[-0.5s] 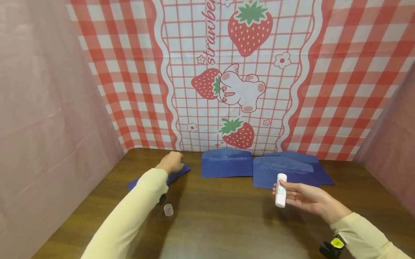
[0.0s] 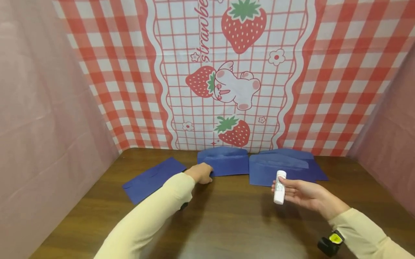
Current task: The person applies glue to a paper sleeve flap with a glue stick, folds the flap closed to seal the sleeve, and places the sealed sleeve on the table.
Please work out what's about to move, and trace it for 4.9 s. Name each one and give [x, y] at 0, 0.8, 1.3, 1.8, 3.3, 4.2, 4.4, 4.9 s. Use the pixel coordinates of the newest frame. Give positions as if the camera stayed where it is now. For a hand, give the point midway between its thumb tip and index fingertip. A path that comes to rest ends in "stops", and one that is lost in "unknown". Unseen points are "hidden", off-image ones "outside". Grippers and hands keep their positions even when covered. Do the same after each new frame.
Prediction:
white glue stick: [279, 187] [277, 188] [267, 194] [250, 201] [201, 212] [213, 209] [217, 209] [225, 210]
blue paper envelope: [223, 163] [221, 185] [225, 217] hidden [233, 241] [236, 240] stops
left hand: [216, 175] [210, 204] [206, 236] unknown
right hand: [280, 179] [278, 180] [268, 187] [250, 194] [202, 211] [214, 208] [217, 208] [225, 209]

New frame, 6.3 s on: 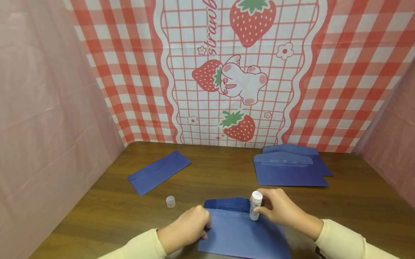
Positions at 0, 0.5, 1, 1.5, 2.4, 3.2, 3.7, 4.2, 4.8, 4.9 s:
white glue stick: [255, 206] [269, 207] [277, 208] [233, 201] [210, 203] [228, 204] [233, 205] [244, 205] [257, 207] [259, 207]
right hand: [256, 205] [267, 206] [275, 207] [233, 200] [212, 203] [228, 204] [234, 203] [244, 205] [257, 207] [259, 207]

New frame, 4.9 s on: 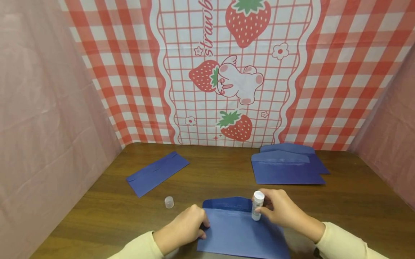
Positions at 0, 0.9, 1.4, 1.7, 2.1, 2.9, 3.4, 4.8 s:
white glue stick: [257, 206] [273, 206] [258, 204] [232, 203] [214, 204] [222, 206] [239, 207] [270, 209]
right hand: [257, 206] [272, 206] [257, 204] [233, 201] [215, 204] [223, 206] [238, 207] [268, 208]

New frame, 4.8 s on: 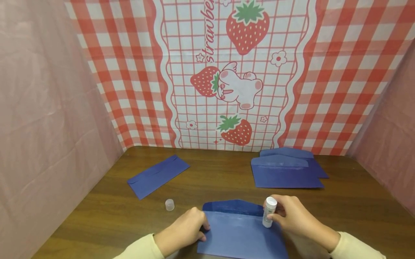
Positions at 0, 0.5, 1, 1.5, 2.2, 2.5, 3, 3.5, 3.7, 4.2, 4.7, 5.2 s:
white glue stick: [269, 212] [273, 212] [264, 204] [221, 201] [213, 203] [220, 204] [230, 205] [248, 206] [255, 206] [266, 207] [268, 200] [248, 191]
right hand: [267, 211] [270, 212] [262, 205] [222, 202] [215, 204] [221, 204] [231, 205] [248, 206] [255, 206] [265, 207] [265, 197] [247, 188]

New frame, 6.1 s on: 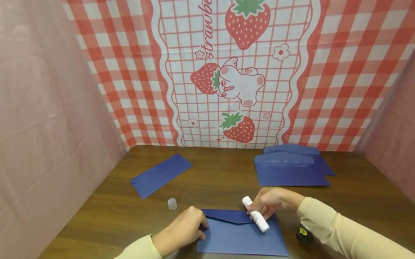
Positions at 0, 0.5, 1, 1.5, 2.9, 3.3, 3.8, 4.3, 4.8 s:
left hand: [210, 231] [217, 219] [229, 213] [228, 214] [244, 211] [243, 211] [229, 210] [222, 212] [222, 212]
right hand: [250, 213] [252, 214] [251, 213] [252, 211] [259, 212] [251, 213] [252, 214] [253, 213] [259, 210]

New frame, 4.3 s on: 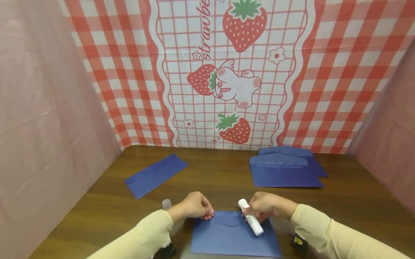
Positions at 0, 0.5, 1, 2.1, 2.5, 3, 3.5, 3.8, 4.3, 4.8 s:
white glue stick: [250, 217] [257, 212] [258, 209] [272, 200] [274, 200] stops
blue paper envelope: [234, 232] [235, 233] [235, 232] [235, 231] [236, 230] [225, 209] [195, 171] [173, 168] [161, 171] [158, 173]
left hand: [217, 213] [217, 213] [217, 214] [211, 216] [213, 214] [204, 194] [176, 167] [157, 167] [145, 169] [142, 172]
right hand: [247, 214] [254, 211] [253, 206] [267, 196] [270, 195] stops

